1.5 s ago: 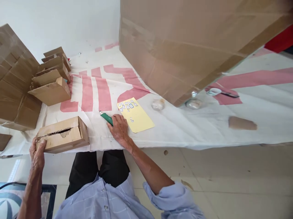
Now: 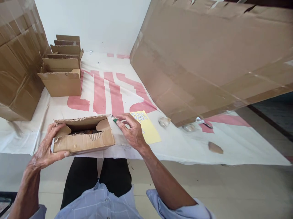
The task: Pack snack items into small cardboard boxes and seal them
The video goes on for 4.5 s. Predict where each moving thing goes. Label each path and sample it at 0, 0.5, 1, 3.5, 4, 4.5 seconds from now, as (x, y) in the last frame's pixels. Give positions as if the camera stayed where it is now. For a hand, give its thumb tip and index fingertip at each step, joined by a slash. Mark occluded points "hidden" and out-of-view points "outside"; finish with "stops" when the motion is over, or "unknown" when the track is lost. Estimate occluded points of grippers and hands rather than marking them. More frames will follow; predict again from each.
small cardboard box: (84, 136) (84, 136) (83, 136) hidden hidden (81, 125)
right hand: (116, 121)/(113, 117) (105, 115)/(104, 119) (104, 112)/(106, 115) (164, 114)/(160, 115) (169, 111)/(167, 111) (171, 116)/(167, 114)

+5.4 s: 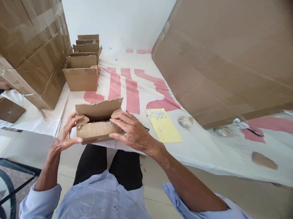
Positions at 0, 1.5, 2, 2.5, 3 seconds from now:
small cardboard box: (98, 123) (102, 129) (104, 125) (111, 123) (114, 120)
left hand: (82, 140)/(84, 118) (92, 138)/(89, 116) (76, 144)/(72, 117) (102, 147)/(80, 111) (102, 147)/(90, 114)
right hand: (109, 133)/(104, 121) (119, 127)/(119, 119) (137, 116)/(134, 111) (134, 119)/(135, 117) (140, 111)/(145, 112)

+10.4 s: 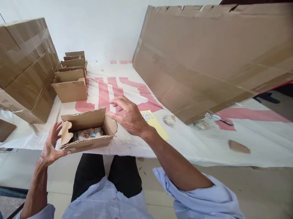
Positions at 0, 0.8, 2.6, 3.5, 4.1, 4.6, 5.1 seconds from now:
small cardboard box: (87, 132) (89, 131) (100, 134) (96, 131) stops
blue snack packet: (88, 134) (88, 134) (101, 125) (64, 89) (72, 99) (72, 98) (69, 94)
left hand: (70, 151)/(57, 120) (77, 125)/(74, 117) (80, 146)/(71, 110) (52, 102)/(53, 100) (66, 103)/(64, 105) (65, 102)/(63, 104) (60, 99)/(60, 102)
right hand: (108, 113)/(106, 106) (105, 107)/(104, 112) (110, 118)/(121, 119) (73, 84)/(78, 85) (76, 95)/(82, 94) (76, 93)/(83, 94) (76, 89)/(81, 90)

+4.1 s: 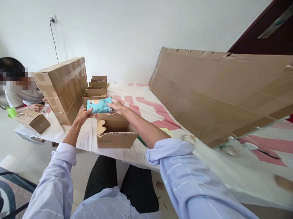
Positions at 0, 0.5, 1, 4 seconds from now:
left hand: (95, 108)/(92, 110) (95, 107)/(91, 109) (92, 104)/(90, 107) (101, 122)/(101, 121)

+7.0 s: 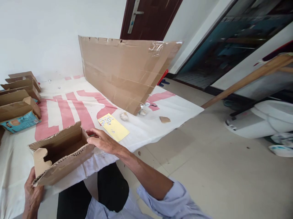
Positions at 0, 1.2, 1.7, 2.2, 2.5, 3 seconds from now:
small cardboard box: (62, 155) (19, 136) (19, 132) (17, 124) (21, 129) (21, 129)
green utility knife: hidden hidden (92, 141) (95, 142) (98, 145) (98, 145)
left hand: (46, 172)/(43, 166) (36, 153)/(32, 155) (33, 135)/(33, 143) (34, 126)/(32, 134) (30, 155)/(23, 151) outside
right hand: (87, 141)/(83, 137) (40, 118)/(40, 126) (88, 145)/(87, 141) (99, 146)/(97, 141) (101, 149)/(98, 144) (100, 150)/(98, 146)

